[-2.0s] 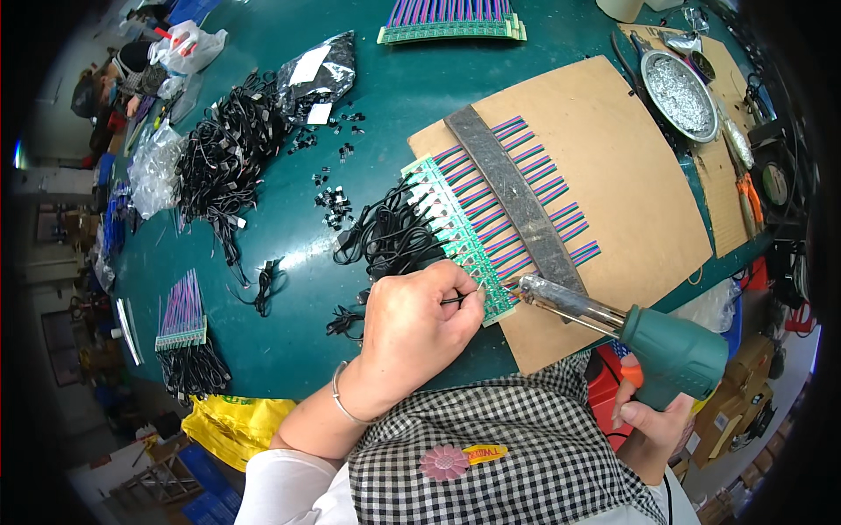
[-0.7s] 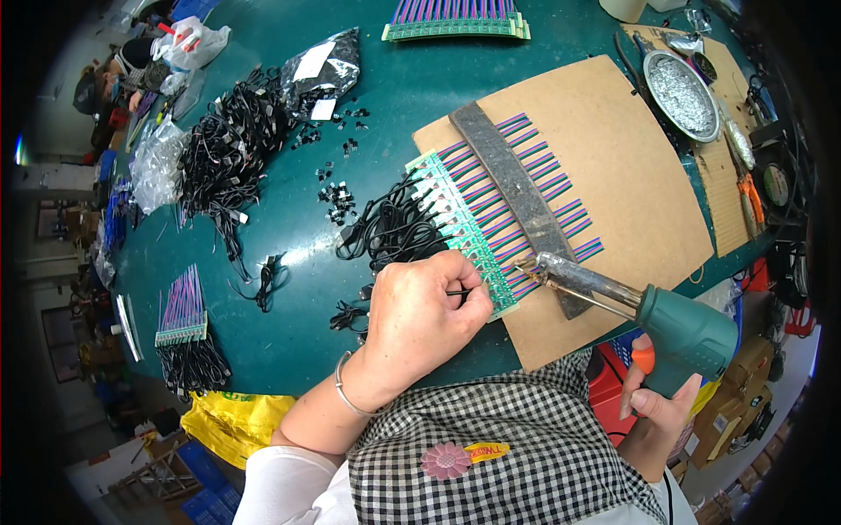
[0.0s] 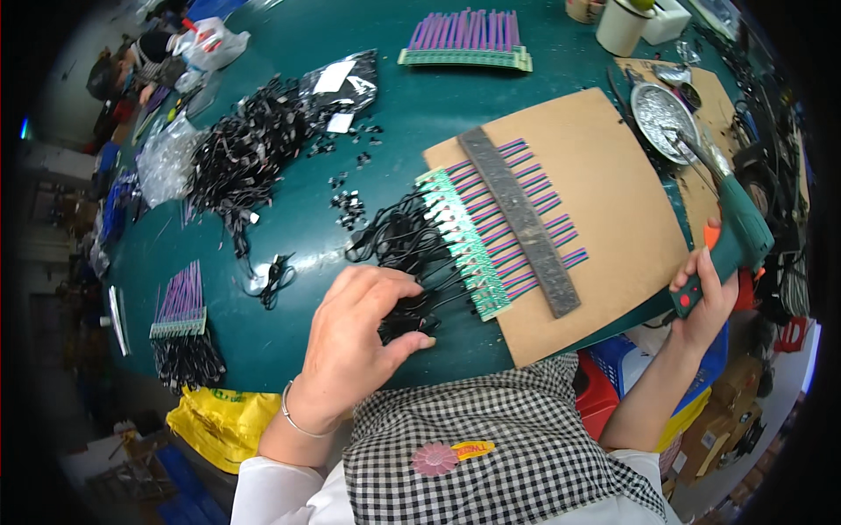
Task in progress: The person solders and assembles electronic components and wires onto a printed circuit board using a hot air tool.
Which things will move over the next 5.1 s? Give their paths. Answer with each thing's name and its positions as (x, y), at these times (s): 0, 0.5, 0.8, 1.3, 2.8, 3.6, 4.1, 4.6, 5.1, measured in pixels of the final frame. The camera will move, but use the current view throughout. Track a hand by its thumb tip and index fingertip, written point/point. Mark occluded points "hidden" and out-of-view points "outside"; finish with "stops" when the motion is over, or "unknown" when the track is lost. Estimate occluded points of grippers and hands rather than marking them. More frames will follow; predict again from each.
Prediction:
green soldering gun: (740, 226) (729, 232) (691, 243) (601, 248) (671, 323) (632, 345) (642, 341) (651, 349) (639, 348)
coiled black USB cable: hidden (336, 267) (402, 289) (500, 330) (458, 290) stops
left hand: (427, 344)/(417, 295) (335, 288)/(340, 266) (394, 305)/(401, 289) (492, 346)/(497, 318) (470, 293)/(465, 288) (468, 297)/(466, 291) (466, 295)/(463, 291) (476, 302)/(468, 297) (469, 302)/(465, 298)
right hand: (704, 247)/(709, 222) (682, 280)/(693, 240) (622, 319)/(652, 255) (528, 323)/(551, 290) (620, 380)/(648, 312) (600, 399)/(617, 351) (607, 398)/(626, 340) (617, 404)/(634, 349) (605, 406)/(619, 354)

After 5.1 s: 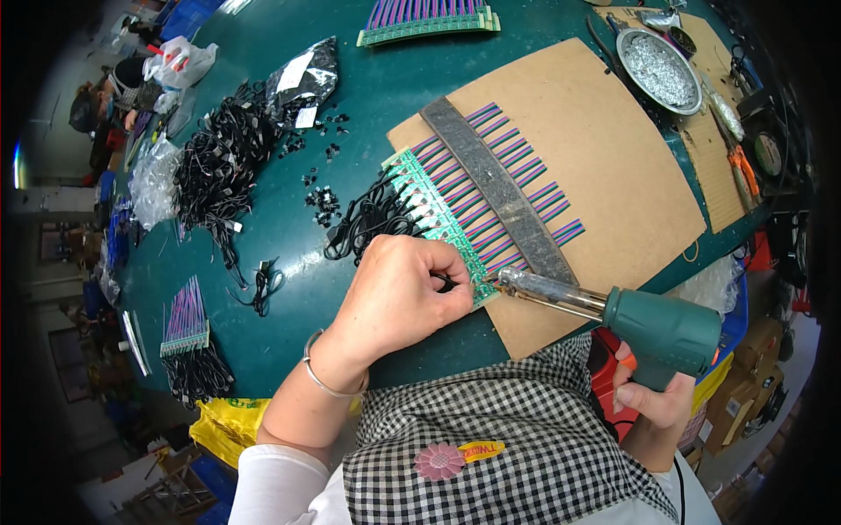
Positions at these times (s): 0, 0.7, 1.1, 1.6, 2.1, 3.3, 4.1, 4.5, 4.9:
green soldering gun: (654, 329) (722, 278) (765, 185) (755, 221) (728, 223) (696, 228) (553, 291) (589, 257) (587, 252)
coiled black USB cable: (444, 282) (444, 284) (400, 305) (389, 310) (372, 332) (372, 332) (372, 332) hidden hidden
coiled black USB cable: (264, 285) (264, 285) (264, 285) (264, 285) (264, 285) (269, 330) (470, 339) (488, 336) (484, 333)
left hand: (457, 290)/(453, 286) (458, 288)/(453, 285) (428, 318)/(403, 266) (392, 326)/(377, 317) (310, 316)/(293, 309) (263, 289)/(258, 280) (479, 342)/(475, 333) (488, 338)/(486, 331) (487, 336)/(482, 330)
right hand: (617, 396)/(631, 336) (679, 353)/(690, 283) (725, 205)/(731, 181) (704, 275)/(716, 221) (675, 294)/(692, 225) (637, 318)/(658, 233) (510, 338)/(524, 306) (523, 344)/(547, 269) (520, 340)/(542, 276)

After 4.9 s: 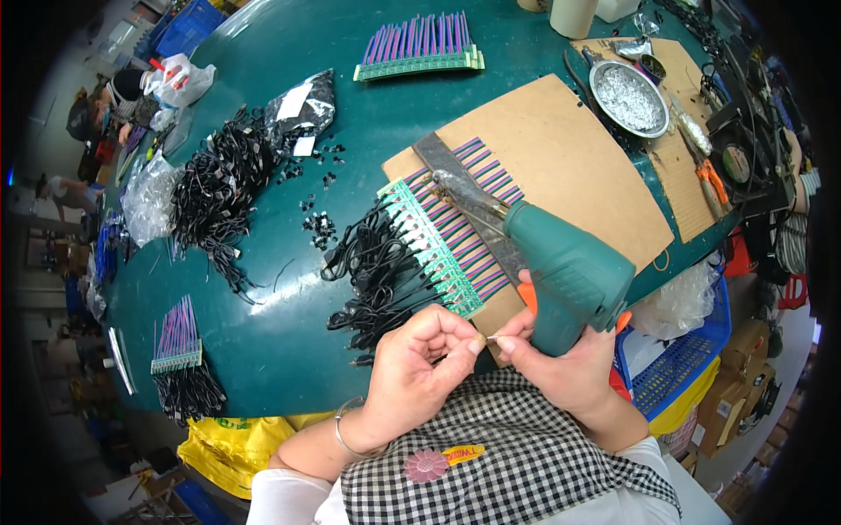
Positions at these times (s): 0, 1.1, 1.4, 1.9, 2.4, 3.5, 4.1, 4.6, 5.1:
green soldering gun: (561, 266) (643, 335) (640, 342) (631, 340) (651, 333) (629, 351) (664, 318) (725, 174) (597, 193)
coiled black USB cable: (473, 341) (344, 322) (344, 321) (343, 321) (343, 321) (358, 344) (356, 344) (407, 344) (384, 369)
left hand: (475, 345)/(471, 340) (451, 307)/(443, 310) (453, 309)/(447, 309) (453, 309)/(448, 309) (452, 308)/(447, 308) (457, 313)/(450, 314) (458, 312)/(451, 311) (422, 357)/(419, 333) (419, 354)/(364, 230)
right hand: (505, 347)/(522, 290) (603, 395)/(616, 330) (604, 402)/(614, 351) (598, 395)/(606, 353) (618, 397)/(628, 333) (598, 405)/(609, 359) (629, 385)/(634, 322) (702, 204)/(698, 183) (549, 259)/(584, 210)

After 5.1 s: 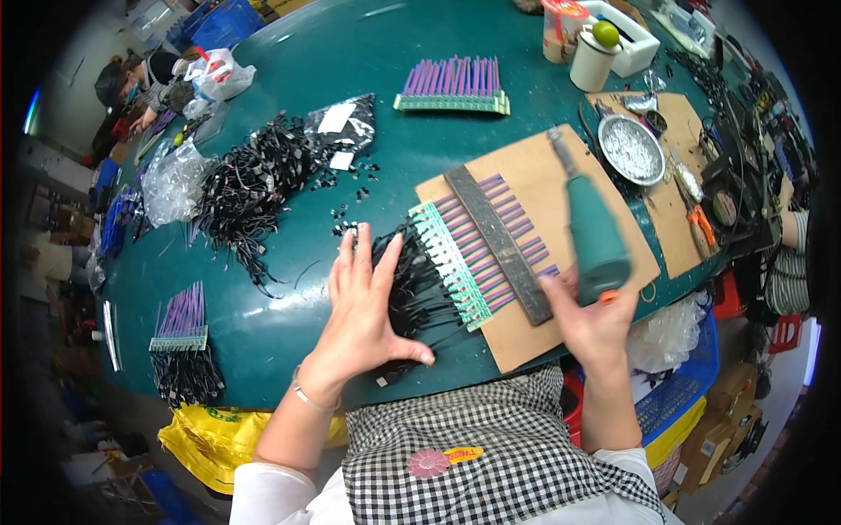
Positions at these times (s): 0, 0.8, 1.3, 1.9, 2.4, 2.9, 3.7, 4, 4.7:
green soldering gun: (595, 230) (596, 231) (606, 210) (610, 218) (581, 233) (603, 229) (530, 250) (519, 252) (519, 244)
flat dark metal bar: (498, 241) (559, 202) (564, 202) (572, 210) (562, 194) (573, 203) (476, 205) (468, 197) (455, 205)
green circuit board strip with purple wires: (451, 265) (436, 270) (152, 340) (179, 337) stops
green circuit board strip with purple wires: (451, 101) (451, 101) (451, 101) (451, 101) (458, 111) (458, 134) (459, 256) (455, 254) (451, 258)
left hand: (430, 359)/(397, 241) (392, 327)/(367, 263) (180, 378)/(136, 359) (257, 266)/(230, 236) (454, 125)/(457, 96) (441, 134)/(464, 113) (484, 331)/(495, 279) (482, 327)/(478, 258) (487, 327)/(471, 256)
right hand: (551, 282)/(584, 243) (580, 264)/(616, 224) (592, 251)/(630, 216) (581, 265)/(622, 222) (572, 273)/(605, 231) (583, 271)/(612, 239) (518, 279)/(542, 236) (511, 279)/(535, 235) (509, 278)/(536, 233)

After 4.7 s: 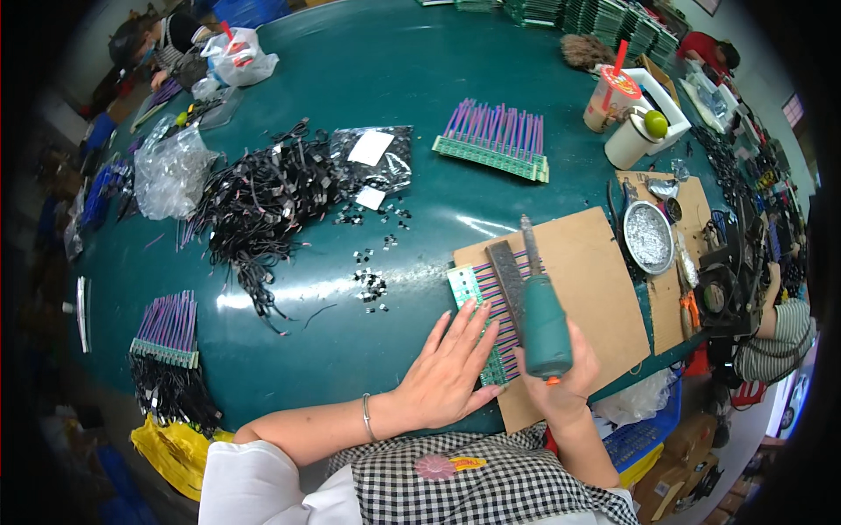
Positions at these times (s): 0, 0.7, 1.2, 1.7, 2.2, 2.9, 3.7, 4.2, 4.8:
green soldering gun: (544, 322) (652, 298) (562, 298) (546, 289) (521, 315) (590, 326) (576, 328) (577, 321) (586, 321)
flat dark metal bar: (510, 294) (524, 318) stops
small black electronic component: hidden (387, 299) (501, 340) (498, 352) (492, 360) (451, 281) stops
left hand: (499, 389)/(497, 324) (388, 310)/(387, 300) (491, 365)/(492, 353) (490, 366)/(493, 350) (470, 360)/(475, 364) (444, 280)/(445, 287) stops
right hand: (528, 348)/(563, 316) (600, 345)/(624, 302) (524, 359)/(528, 313) (504, 355)/(516, 310) (498, 364)/(505, 337) (561, 379)/(574, 330) (545, 378)/(557, 341) (550, 371)/(561, 329) (554, 375)/(563, 337)

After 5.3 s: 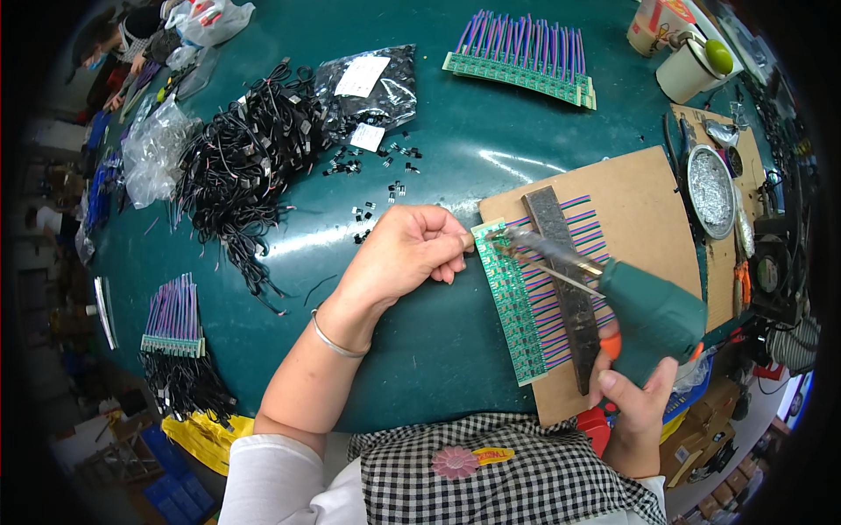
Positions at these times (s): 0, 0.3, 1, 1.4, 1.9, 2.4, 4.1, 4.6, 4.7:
green soldering gun: (647, 308) (744, 306) (766, 308) (739, 316) (703, 316) (602, 299) (629, 325) (636, 318) (633, 318)
small black electronic component: hidden hidden hidden (388, 191) (406, 210) (539, 370) (476, 251) stops
left hand: (468, 238)/(467, 248) (464, 237)/(466, 245) (438, 231)/(442, 237) (376, 193)/(371, 186) (402, 214)/(393, 208) (530, 381)/(538, 365) (470, 247)/(471, 258) stops
right hand: (602, 373)/(621, 314) (699, 363)/(705, 304) (727, 335)/(735, 306) (692, 364)/(706, 311) (653, 378)/(670, 316) (542, 378)/(558, 347) (584, 383)/(598, 346) (590, 381)/(608, 330) (588, 381)/(606, 331)

